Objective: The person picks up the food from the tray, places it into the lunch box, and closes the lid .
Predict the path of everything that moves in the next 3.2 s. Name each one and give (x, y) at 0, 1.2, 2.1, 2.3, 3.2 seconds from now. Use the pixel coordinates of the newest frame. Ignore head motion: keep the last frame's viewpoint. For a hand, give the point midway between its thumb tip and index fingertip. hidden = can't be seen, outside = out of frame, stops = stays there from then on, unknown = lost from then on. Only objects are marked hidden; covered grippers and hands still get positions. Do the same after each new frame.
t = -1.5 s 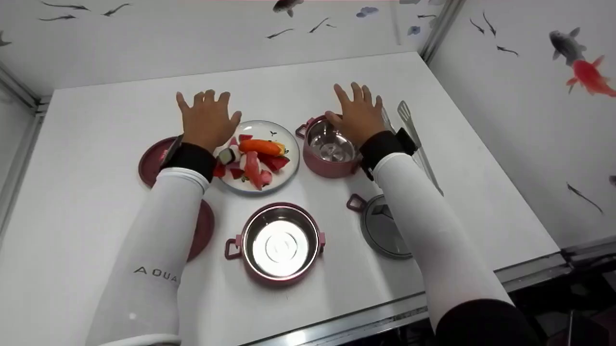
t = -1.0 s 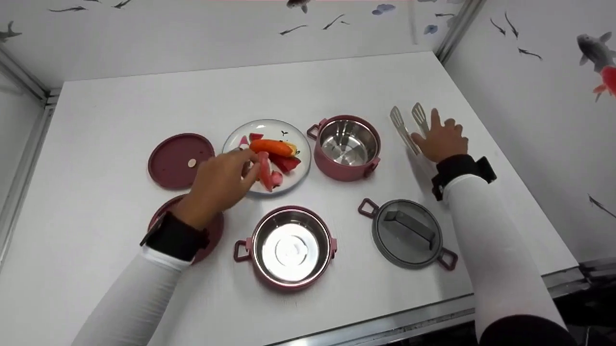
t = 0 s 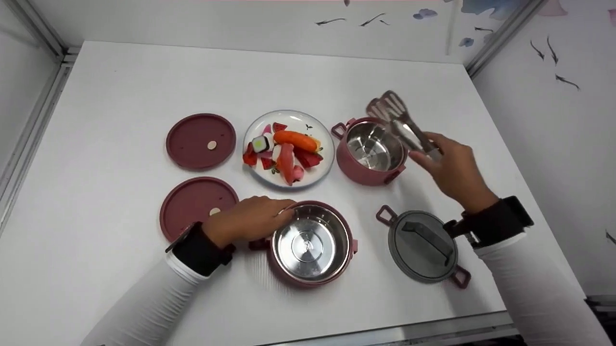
metal tongs: (416, 139) (347, 158) (398, 243) (386, 246) (377, 206)
long orange salmon sushi: (295, 140) (295, 140) (328, 230) (319, 241) (312, 248)
right hand: (418, 146) (348, 162) (408, 251) (396, 253) (385, 212)

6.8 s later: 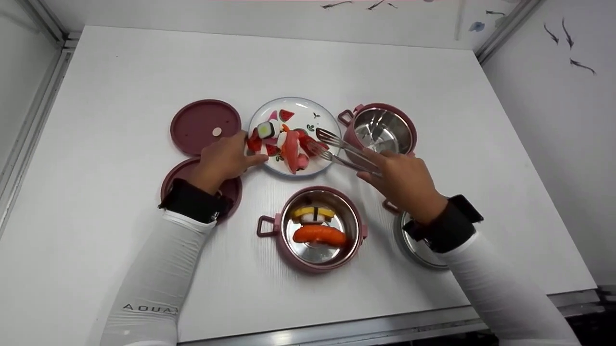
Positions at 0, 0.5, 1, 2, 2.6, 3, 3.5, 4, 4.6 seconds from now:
metal tongs: (361, 161) (357, 164) (368, 169) (385, 235) (352, 170) (337, 165) (338, 166) (351, 170) (375, 252)
dark red tuna sushi: (312, 145) (311, 146) (311, 142) (314, 222) stops
pink fish sushi: (292, 151) (292, 151) (292, 151) (292, 151) (292, 151) (292, 151) (293, 149) (305, 145) (310, 232)
right hand: (363, 167) (359, 169) (376, 179) (392, 238) (358, 177) (341, 171) (342, 174) (359, 178) (383, 255)

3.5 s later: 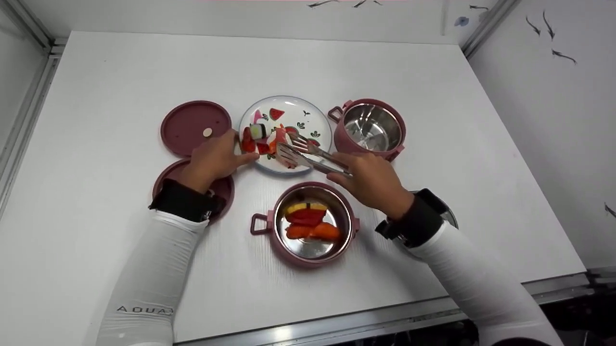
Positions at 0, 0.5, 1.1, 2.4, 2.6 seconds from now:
metal tongs: (329, 161) (341, 164) (367, 244) (346, 157) (332, 151)
pink fish sushi: (284, 147) (296, 142) (303, 228) (302, 244) (302, 244)
right hand: (333, 169) (350, 172) (375, 247) (348, 163) (336, 156)

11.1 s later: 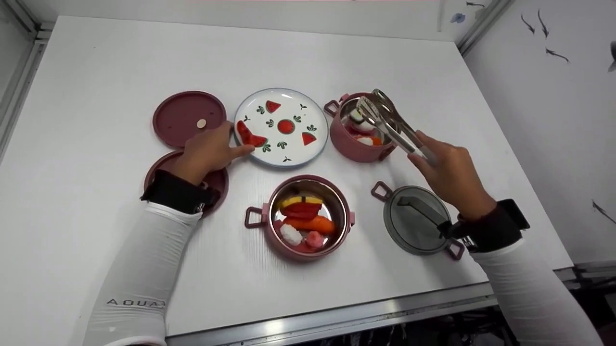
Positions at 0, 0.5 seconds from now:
metal tongs: (408, 140) (356, 144)
right hand: (416, 146) (363, 148)

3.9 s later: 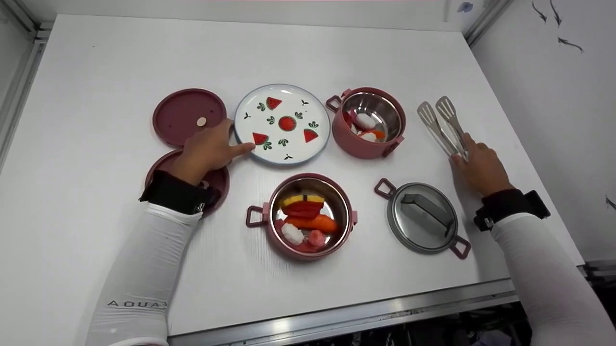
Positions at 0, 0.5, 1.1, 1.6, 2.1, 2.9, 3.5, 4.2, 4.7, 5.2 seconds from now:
maroon round lid: (188, 181) (188, 181) (188, 181) (191, 185) (210, 183) (311, 212) (308, 213) stops
left hand: (250, 137) (249, 137) (199, 148) (163, 174) (186, 165) (297, 182) (309, 184) (307, 185) (241, 126) (164, 132)
right hand: (460, 146) (457, 148) (455, 150) (454, 151) (465, 140) (319, 184) (310, 182) (309, 185) stops

